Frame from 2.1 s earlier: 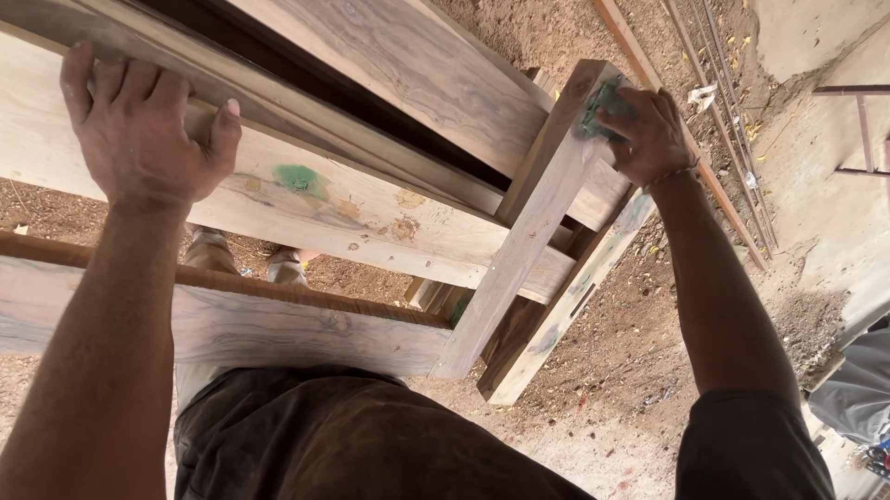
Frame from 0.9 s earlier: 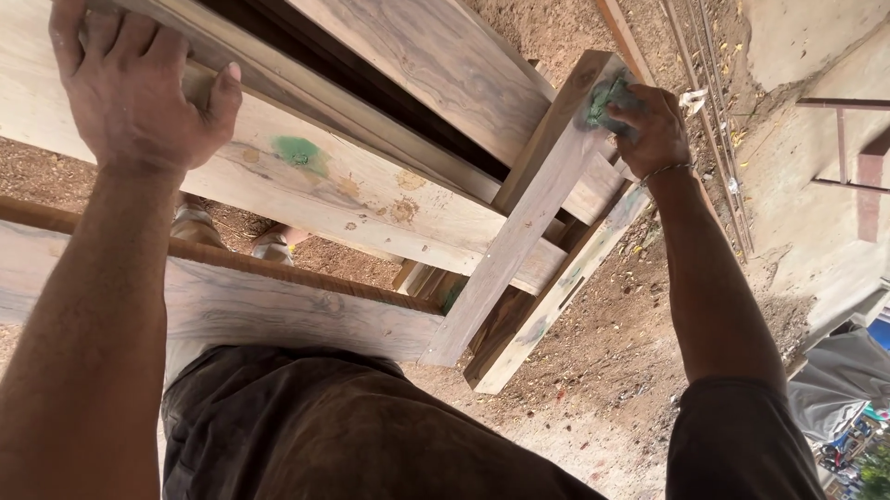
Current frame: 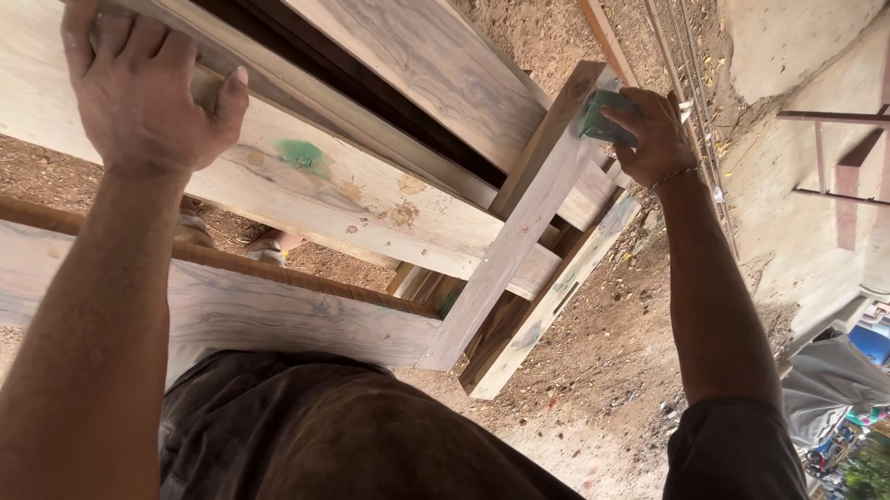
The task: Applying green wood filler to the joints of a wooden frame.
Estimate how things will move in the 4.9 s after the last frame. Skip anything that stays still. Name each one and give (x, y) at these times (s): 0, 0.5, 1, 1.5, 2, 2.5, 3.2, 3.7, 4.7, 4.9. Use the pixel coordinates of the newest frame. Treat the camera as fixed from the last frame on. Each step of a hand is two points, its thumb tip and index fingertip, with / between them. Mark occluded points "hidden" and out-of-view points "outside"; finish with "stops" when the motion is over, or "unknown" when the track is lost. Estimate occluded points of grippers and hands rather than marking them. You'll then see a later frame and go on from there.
putty scraper with green filler: (606, 118) (647, 107) (609, 163) (645, 116) (578, 186) (290, 406) outside hidden hidden hidden
left hand: (214, 86)/(181, 65) (207, 87)/(178, 76) (209, 89)/(176, 74) (206, 85)/(175, 69) (212, 90)/(183, 75) (22, 271)/(37, 250) outside unknown
right hand: (615, 148)/(605, 115) (638, 132)/(638, 99) (608, 185)/(599, 153) (641, 139)/(634, 110) (580, 192)/(576, 179) (346, 398)/(298, 385) unknown

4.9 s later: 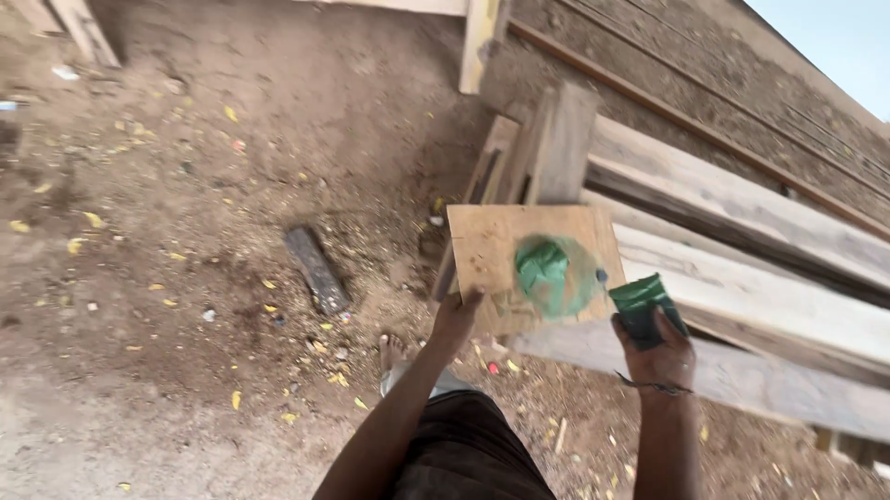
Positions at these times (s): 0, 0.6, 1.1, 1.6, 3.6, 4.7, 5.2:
putty scraper with green filler: (645, 310) (423, 135) (161, 28) outside outside outside outside
plywood board with green filler: (537, 267) (34, 305) outside outside outside outside outside
left hand: (474, 291)/(479, 299) (81, 342)/(100, 360) outside outside outside outside outside
right hand: (654, 308)/(646, 290) (431, 128)/(431, 118) (155, 9)/(167, 16) outside outside outside outside

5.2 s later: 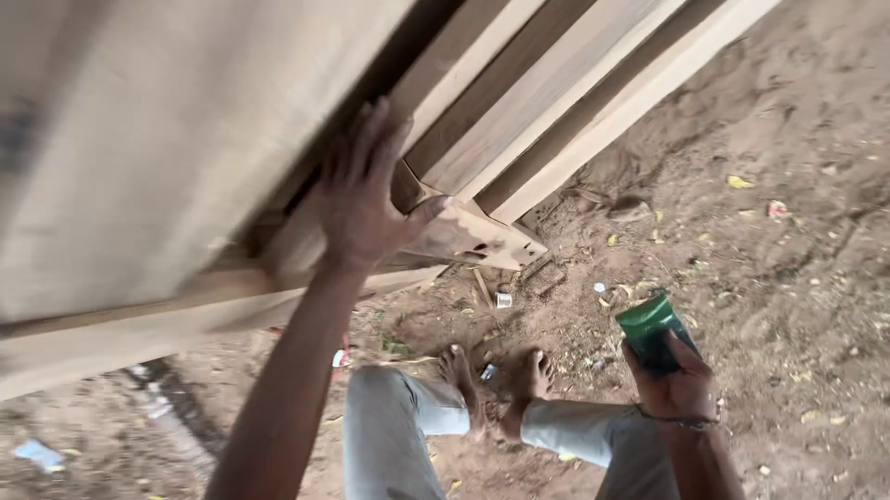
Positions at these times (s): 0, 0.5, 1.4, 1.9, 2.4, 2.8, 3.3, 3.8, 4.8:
putty scraper with green filler: (655, 333) (548, 261) (516, 258) (502, 251) (484, 257) (615, 44) hidden hidden (566, 205)
left hand: (447, 203)/(404, 118) (440, 185)/(402, 132) (433, 153)/(376, 91) (432, 157)/(375, 105) unknown
right hand: (674, 334)/(660, 316) (559, 274)/(568, 263) (507, 261)/(510, 244) (498, 257)/(499, 239) (489, 265)/(491, 248) (599, 43)/(595, 1) unknown

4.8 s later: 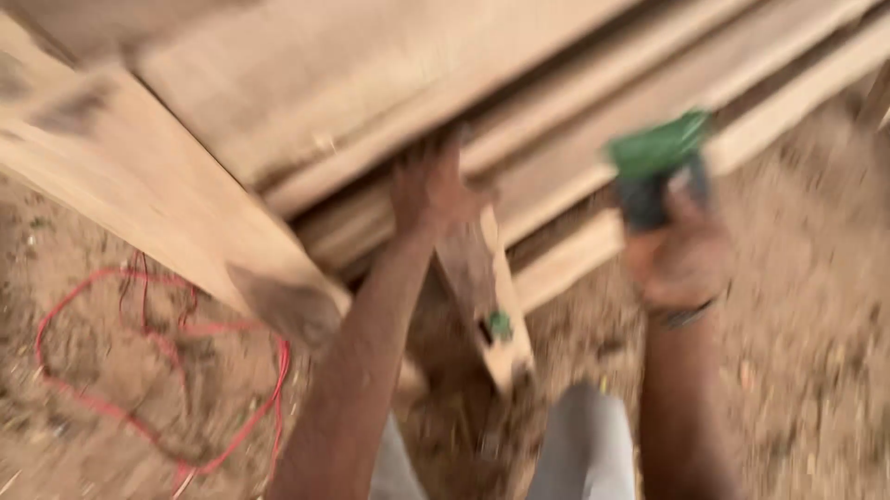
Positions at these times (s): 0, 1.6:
putty scraper with green filler: (659, 169) (548, 327)
right hand: (674, 181)/(667, 140) (543, 335)/(542, 321)

